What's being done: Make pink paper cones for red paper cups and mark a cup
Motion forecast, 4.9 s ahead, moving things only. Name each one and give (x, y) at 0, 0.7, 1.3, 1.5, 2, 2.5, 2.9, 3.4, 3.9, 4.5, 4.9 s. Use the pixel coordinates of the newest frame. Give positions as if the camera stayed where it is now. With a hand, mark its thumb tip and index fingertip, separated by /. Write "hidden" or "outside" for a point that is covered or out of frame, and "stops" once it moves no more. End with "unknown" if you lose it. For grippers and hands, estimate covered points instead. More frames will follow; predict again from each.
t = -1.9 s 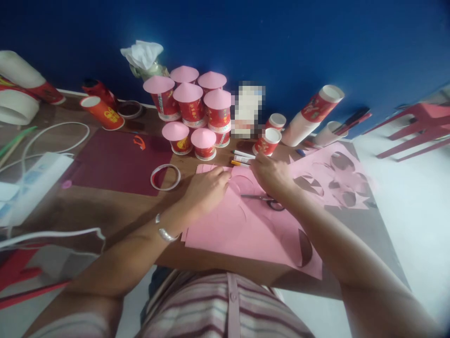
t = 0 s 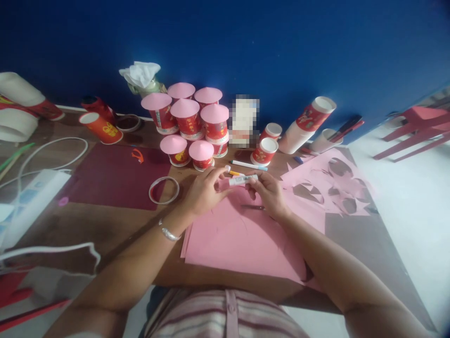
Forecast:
white glue stick: (243, 180) (237, 191) (235, 187) (236, 189) (234, 192) (236, 195) (235, 191) (232, 191) (232, 191) (258, 190) (268, 193)
left hand: (232, 188)/(230, 169) (239, 193)/(237, 189) (237, 192)/(234, 189) (238, 193)/(232, 194) (238, 194)/(232, 194) (242, 200)/(233, 203) (237, 195)/(229, 198) (237, 194)/(230, 196) (239, 194)/(229, 196) (233, 203)/(232, 190) (218, 213)/(221, 207)
right hand: (250, 177)/(245, 177) (251, 185)/(242, 186) (252, 188)/(245, 189) (252, 191)/(245, 191) (248, 185)/(242, 194) (250, 197)/(245, 206) (246, 198)/(242, 201) (247, 188)/(243, 204) (245, 189)/(245, 204) (265, 184)/(265, 183) (270, 192)/(272, 185)

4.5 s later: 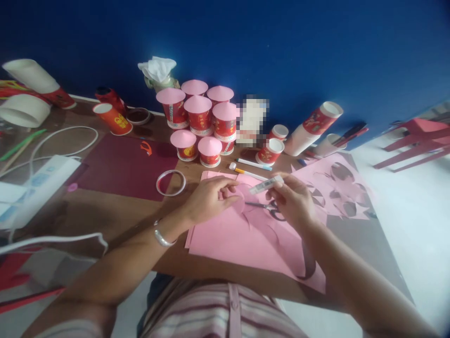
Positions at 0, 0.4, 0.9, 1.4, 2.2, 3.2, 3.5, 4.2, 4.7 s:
white glue stick: (265, 185) (274, 189) (254, 200) (230, 198) (235, 193) (227, 199) (234, 194) (229, 199) (245, 187)
round pink paper cutout: (237, 195) (233, 200) (229, 205) (224, 207) stops
left hand: (239, 197)/(238, 185) (223, 207)/(226, 201) (220, 218)/(219, 212) (215, 215)/(216, 215) stops
right hand: (273, 179)/(271, 180) (276, 188)/(278, 182) (254, 196)/(258, 189) (223, 202)/(225, 197) (228, 195)/(233, 194) (222, 200)/(225, 199) (228, 196)/(232, 195) (223, 201)/(226, 199) (240, 188)/(243, 185)

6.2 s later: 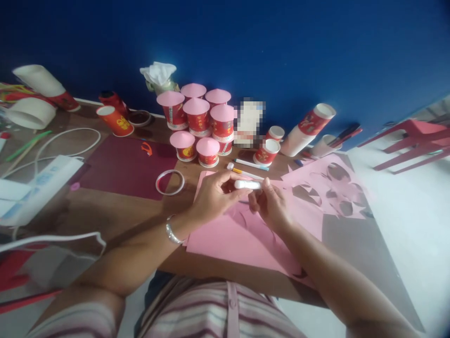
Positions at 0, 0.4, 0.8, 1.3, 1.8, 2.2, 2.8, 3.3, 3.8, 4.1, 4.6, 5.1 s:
white glue stick: (247, 185) (242, 183) (240, 184) (241, 185) (241, 184) (240, 185) (242, 186) (255, 186) (242, 202) (241, 201) (256, 182) (257, 181)
left hand: (250, 189)/(246, 183) (243, 186)/(239, 180) (243, 189)/(237, 184) (243, 189)/(236, 187) (241, 187)/(235, 185) (242, 191)/(235, 185) (243, 191)/(238, 186) (222, 205)/(224, 189) (243, 208)/(243, 198) (243, 205)/(243, 200) (215, 209)/(220, 190) (214, 213)/(220, 190)
right hand: (262, 179)/(250, 189) (252, 186)/(251, 181) (252, 186)/(251, 185) (251, 187)/(251, 186) (251, 187)/(251, 186) (252, 185)/(249, 186) (250, 189)/(249, 187) (261, 188)/(264, 185) (250, 200)/(250, 201) (250, 203)/(250, 201) (268, 185)/(268, 184) (234, 213)/(234, 198)

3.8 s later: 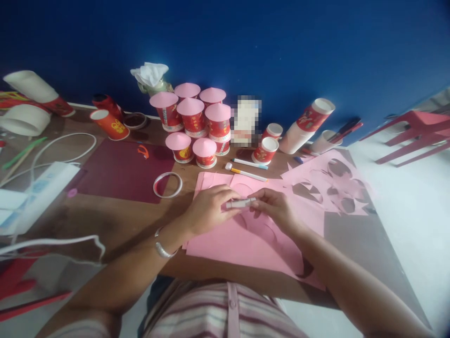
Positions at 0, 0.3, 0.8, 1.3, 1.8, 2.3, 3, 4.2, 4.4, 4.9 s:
white glue stick: (240, 204) (240, 202) (255, 182) stops
round pink paper cutout: (228, 208) (228, 208) (228, 208) (226, 205) (225, 204) (224, 205) (223, 195) (226, 204) (225, 204) (222, 205)
left hand: (242, 210)/(242, 199) (242, 207)/(241, 201) (214, 211)/(218, 191) (213, 215)/(219, 191) (216, 214)/(218, 195) (217, 212)/(220, 202) (221, 185)/(214, 193) (233, 195)/(221, 205) (232, 192)/(220, 204) (233, 198)/(226, 204)
right hand: (249, 201)/(248, 202) (248, 205)/(248, 202) (267, 185)/(267, 183) (234, 215)/(233, 199) (234, 212)/(231, 192) (237, 210)/(231, 191) (238, 197)/(242, 200) (235, 200)/(239, 193) (234, 202)/(238, 189) (232, 200)/(234, 192)

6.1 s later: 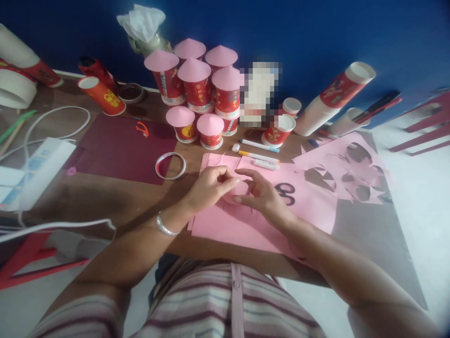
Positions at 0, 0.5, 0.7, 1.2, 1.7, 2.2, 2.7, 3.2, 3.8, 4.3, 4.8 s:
round pink paper cutout: (238, 188) (238, 187) (238, 187) (240, 181) (239, 184) (238, 185) (234, 183) (233, 185) (234, 182) (239, 179) (240, 177)
left hand: (242, 179)/(231, 187) (245, 182)/(240, 187) (246, 184)/(240, 190) (245, 184)/(239, 187) (242, 186)/(236, 188) (240, 184)/(234, 186) (244, 191)/(239, 187) (243, 197)/(225, 193) (243, 194)/(234, 188) (236, 175)/(232, 165) (238, 180)/(236, 168)
right hand: (231, 198)/(235, 172) (233, 195)/(235, 172) (232, 196)/(235, 173) (243, 183)/(249, 159) (245, 181)/(242, 175) (247, 180)/(248, 187) (243, 183)/(245, 189) (238, 187)/(241, 193) (240, 184)/(244, 193) (254, 174)/(245, 187) (241, 186)/(243, 189)

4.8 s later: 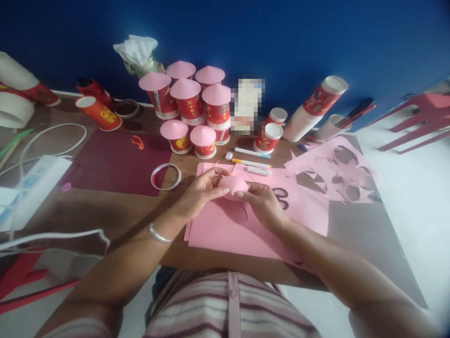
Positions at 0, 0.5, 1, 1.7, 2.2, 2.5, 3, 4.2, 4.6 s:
round pink paper cutout: (233, 185) (234, 185) (229, 181) (232, 183) (233, 185) (231, 183) (231, 182) (232, 183) (227, 194)
left hand: (231, 188)/(229, 177) (231, 188)/(229, 176) (224, 178)/(225, 170) (227, 180)/(225, 175) (228, 182)/(228, 180) (225, 178)/(225, 178) (225, 176)/(224, 177) (226, 180)/(226, 182) (236, 197)/(230, 196)
right hand: (234, 194)/(237, 196) (233, 195)/(232, 193) (238, 188)/(239, 191) (239, 188)/(238, 190) (238, 189)/(237, 192) (243, 183)/(241, 190) (246, 179)/(245, 188) (242, 185)/(242, 188) (233, 194)/(237, 197)

